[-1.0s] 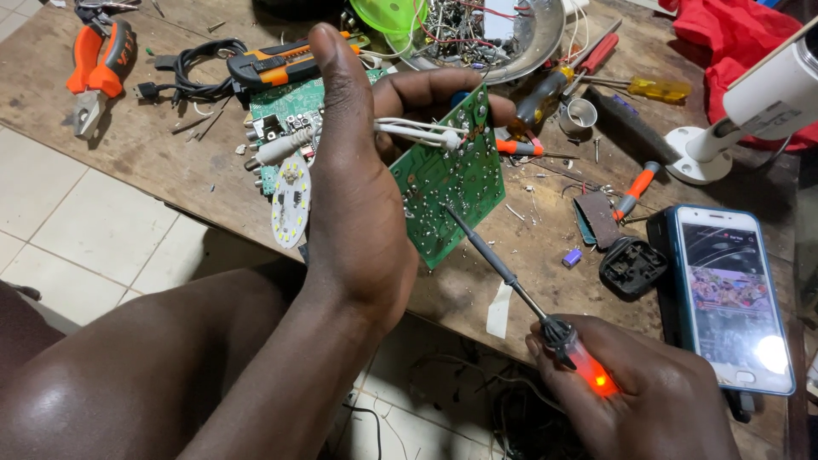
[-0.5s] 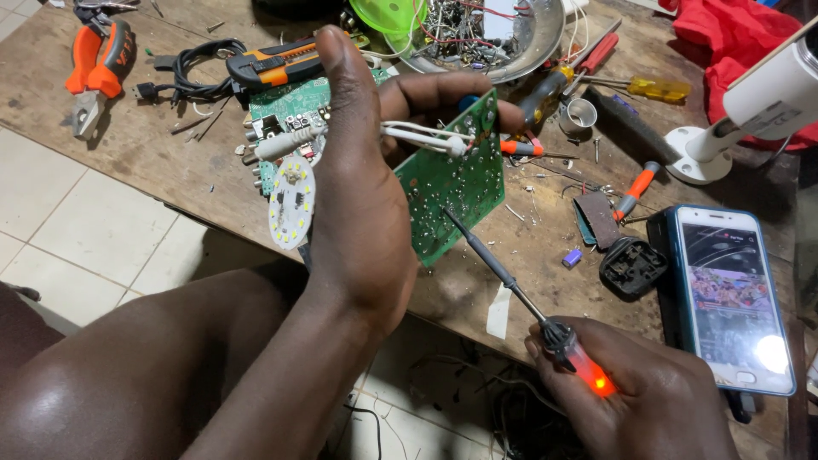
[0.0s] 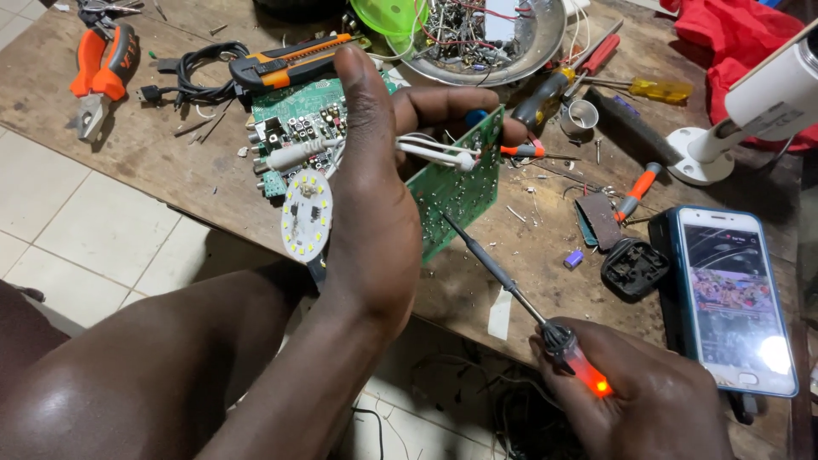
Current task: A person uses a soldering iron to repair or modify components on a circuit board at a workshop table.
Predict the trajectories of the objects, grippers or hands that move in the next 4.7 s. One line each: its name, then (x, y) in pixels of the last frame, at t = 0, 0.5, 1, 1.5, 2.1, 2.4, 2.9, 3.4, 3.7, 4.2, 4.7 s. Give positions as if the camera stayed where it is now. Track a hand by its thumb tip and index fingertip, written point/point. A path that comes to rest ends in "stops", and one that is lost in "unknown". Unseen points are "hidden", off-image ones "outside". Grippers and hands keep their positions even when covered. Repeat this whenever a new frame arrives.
left hand: (348, 69)/(499, 105) (346, 63)/(503, 95) (325, 60)/(490, 88) (330, 58)/(499, 92) (332, 54)/(503, 89) (330, 54)/(505, 88) (328, 54)/(504, 88) (329, 53)/(503, 89) (327, 51)/(500, 86) (329, 56)/(500, 84) (316, 55)/(479, 78)
right hand: (546, 362)/(552, 334) (545, 361)/(547, 344) (544, 362)/(545, 344) (542, 363)/(541, 351) (536, 365)/(536, 355) (538, 364)/(537, 356) (542, 364)/(543, 353) (544, 364)/(546, 355) (543, 365)/(542, 350) (542, 362)/(545, 357) (536, 360)/(539, 351)

